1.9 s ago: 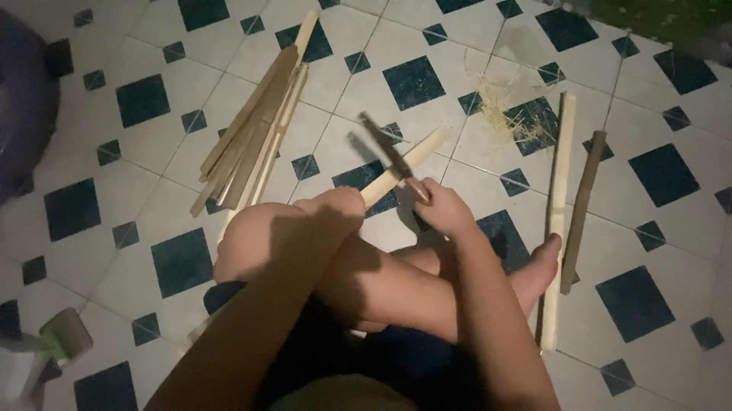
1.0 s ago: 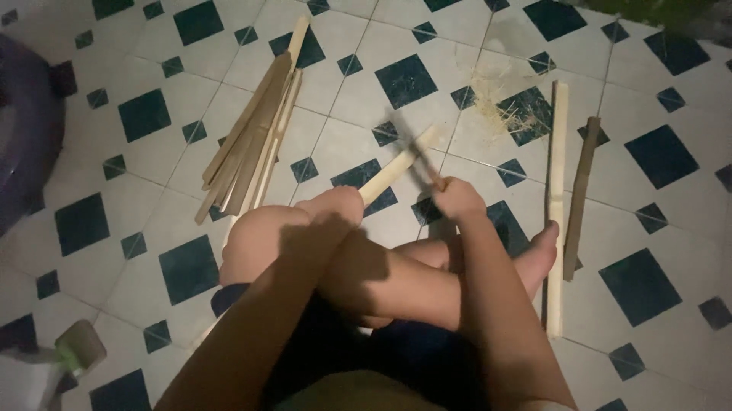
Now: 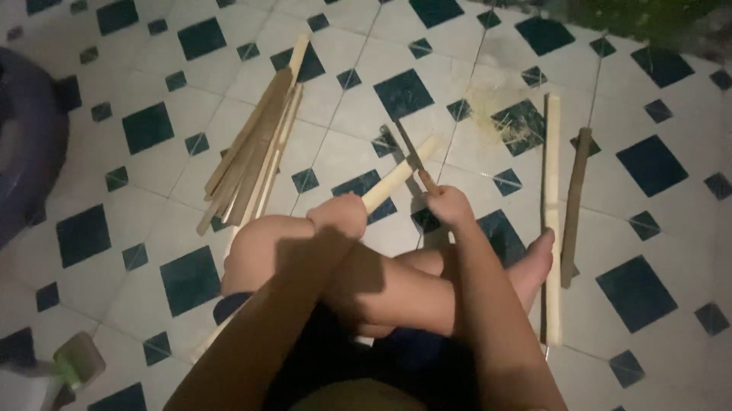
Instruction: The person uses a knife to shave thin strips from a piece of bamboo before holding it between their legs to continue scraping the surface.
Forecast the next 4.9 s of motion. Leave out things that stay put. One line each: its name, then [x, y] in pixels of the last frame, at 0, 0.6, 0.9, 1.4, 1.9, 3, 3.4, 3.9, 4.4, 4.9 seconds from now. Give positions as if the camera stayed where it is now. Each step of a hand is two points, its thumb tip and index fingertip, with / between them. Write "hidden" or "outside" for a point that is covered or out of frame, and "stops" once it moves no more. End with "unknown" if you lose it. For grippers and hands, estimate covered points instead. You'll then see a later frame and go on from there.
knife with wooden handle: [415, 159] [432, 130] [417, 129] [465, 126] [379, 179] [420, 175] [423, 165] [436, 162] [428, 160] [426, 173]
long pale bamboo strip: [377, 194] [378, 190] [380, 191] [380, 191] [374, 197] [375, 197] [375, 195] [374, 195] [374, 196] [372, 209]
left hand: [359, 217]/[354, 226] [362, 192]/[352, 207] [363, 189]/[357, 207] [366, 193]/[358, 208] [354, 213]/[353, 196] [358, 212]/[356, 217] [355, 210]/[354, 200] [355, 208]/[353, 198] [362, 197]/[358, 202] [380, 218]/[361, 224]
right hand: [425, 197]/[426, 197] [408, 171]/[416, 167] [411, 170]/[416, 173] [443, 166]/[442, 175] [394, 202]/[405, 210] [456, 206]/[456, 210] [453, 198]/[455, 203] [455, 197]/[458, 204] [456, 199]/[456, 200] [447, 210]/[451, 216]

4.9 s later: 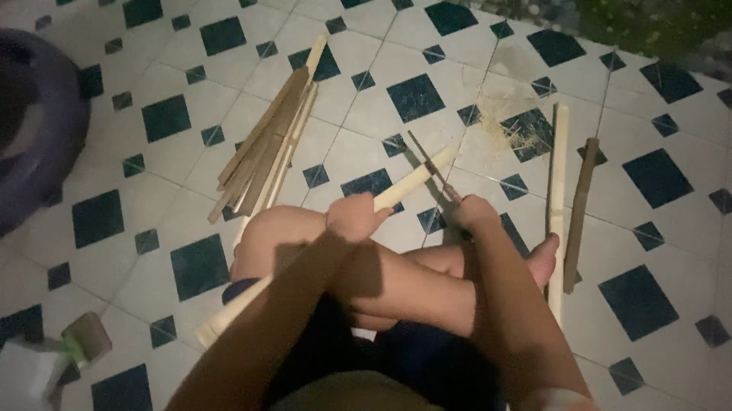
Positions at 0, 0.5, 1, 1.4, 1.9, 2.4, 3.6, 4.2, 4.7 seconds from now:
knife with wooden handle: [436, 170] [440, 167] [438, 170] [425, 176] [452, 169] [442, 165] [447, 172] [438, 169] [428, 177]
long pale bamboo strip: [383, 201] [394, 193] [398, 195] [387, 196] [385, 195] [388, 197] [387, 195] [387, 199] [394, 194]
left hand: [390, 210]/[371, 215] [378, 206]/[374, 205] [386, 209]/[378, 209] [381, 218]/[372, 212] [378, 218]/[374, 216] [377, 217]/[375, 217] [384, 214]/[376, 219] [393, 213]/[368, 204] [374, 204]/[376, 209]
right hand: [455, 207]/[459, 214] [454, 208]/[459, 214] [465, 205]/[467, 212] [457, 205]/[459, 208] [469, 198]/[470, 206] [465, 204]/[464, 209] [474, 202]/[473, 207] [453, 210]/[458, 214] [455, 210]/[456, 218]

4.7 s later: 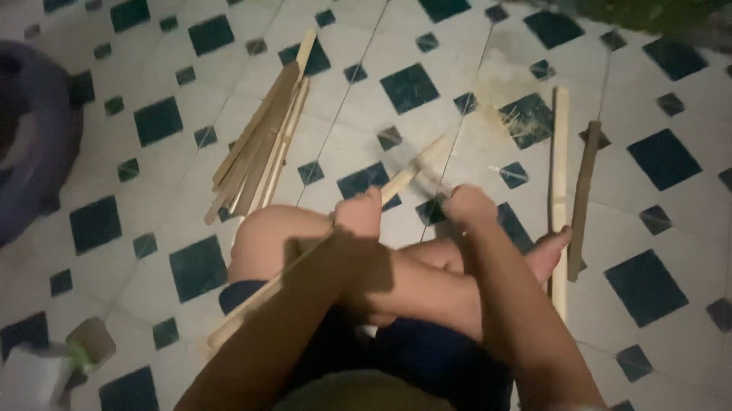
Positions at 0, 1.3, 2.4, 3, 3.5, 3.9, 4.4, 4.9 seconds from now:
knife with wooden handle: [421, 171] [414, 164] [417, 161] [401, 174] [415, 168] [423, 164] [405, 174] [415, 170]
right hand: [450, 203]/[453, 212] [448, 194]/[450, 197] [441, 198]/[445, 203] [434, 206]/[435, 209] [441, 205]/[445, 211] [445, 203]/[451, 211] [438, 211]/[442, 213] [443, 209]/[447, 212]

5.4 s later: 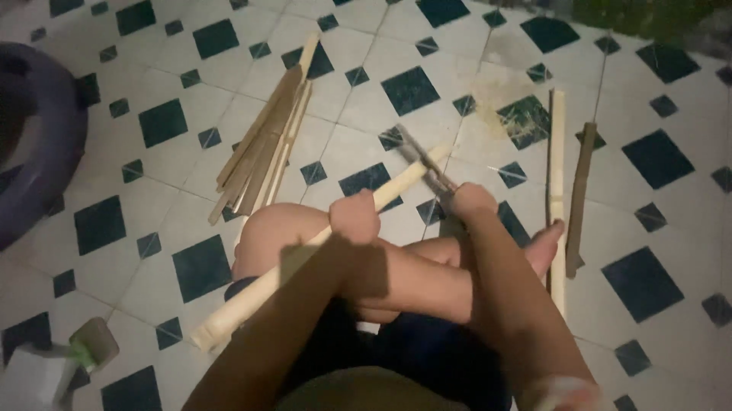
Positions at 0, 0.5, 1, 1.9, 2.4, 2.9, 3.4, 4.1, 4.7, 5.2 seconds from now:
knife with wooden handle: [428, 161] [422, 176] [418, 180] [437, 166] [441, 163] [438, 167] [432, 182] [447, 167] [408, 174] [416, 167]

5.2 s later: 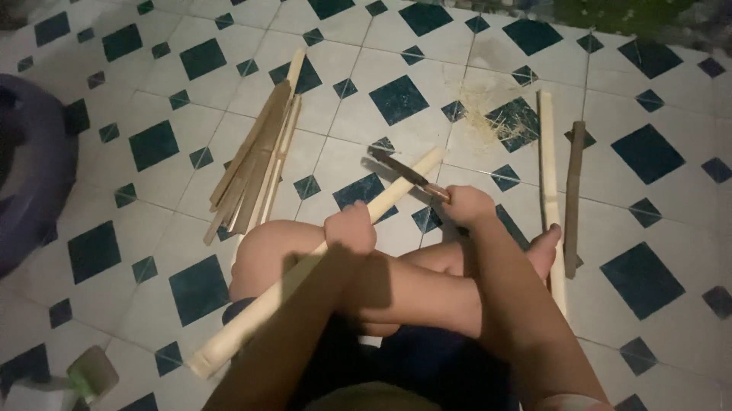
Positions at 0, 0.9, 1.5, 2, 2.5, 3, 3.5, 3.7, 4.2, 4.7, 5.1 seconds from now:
knife with wooden handle: [409, 175] [399, 195] [433, 172] [411, 171] [378, 183] [392, 178] [399, 175] [387, 183] [405, 156] [402, 166] [404, 167]
long pale bamboo strip: [376, 205] [372, 216] [345, 234] [343, 236] [335, 242] [338, 239] [333, 246] [338, 241] [341, 237] [349, 229] [349, 233]
left hand: [367, 223]/[357, 216] [373, 232]/[359, 211] [296, 293]/[298, 286] [305, 286]/[294, 295] [303, 297]/[290, 281] [306, 280]/[294, 276] [309, 276]/[297, 290] [301, 288]/[293, 295] [310, 295]/[292, 268] [314, 296]/[293, 249] [316, 296]/[295, 276]
right hand: [444, 205]/[447, 205] [431, 237]/[438, 230] [450, 216]/[456, 220] [434, 220]/[439, 218] [421, 224]/[420, 216] [422, 218]/[427, 218] [430, 211]/[431, 213] [425, 213]/[428, 212] [434, 201]/[434, 197] [432, 205]/[433, 209] [431, 208]/[433, 210]

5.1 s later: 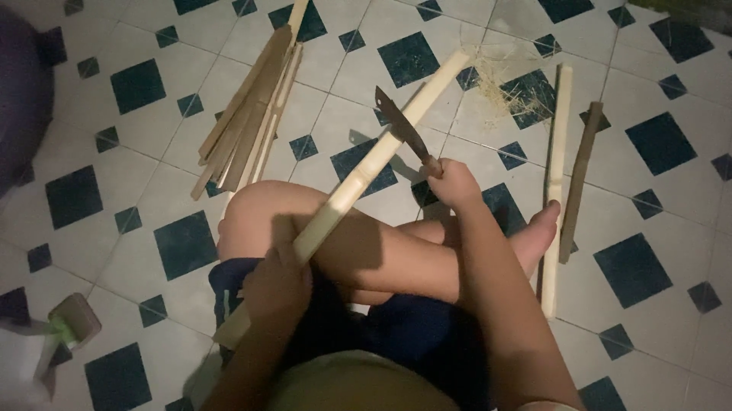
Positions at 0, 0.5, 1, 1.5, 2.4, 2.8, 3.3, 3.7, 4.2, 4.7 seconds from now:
left hand: [306, 260]/[285, 238] [301, 259]/[289, 258] [304, 257]/[289, 243] [305, 256]/[288, 251] [303, 261]/[288, 258] [302, 260]/[289, 252] [301, 260]/[287, 258] [303, 258]/[289, 262] [299, 251]/[290, 259] [296, 254]/[285, 256]

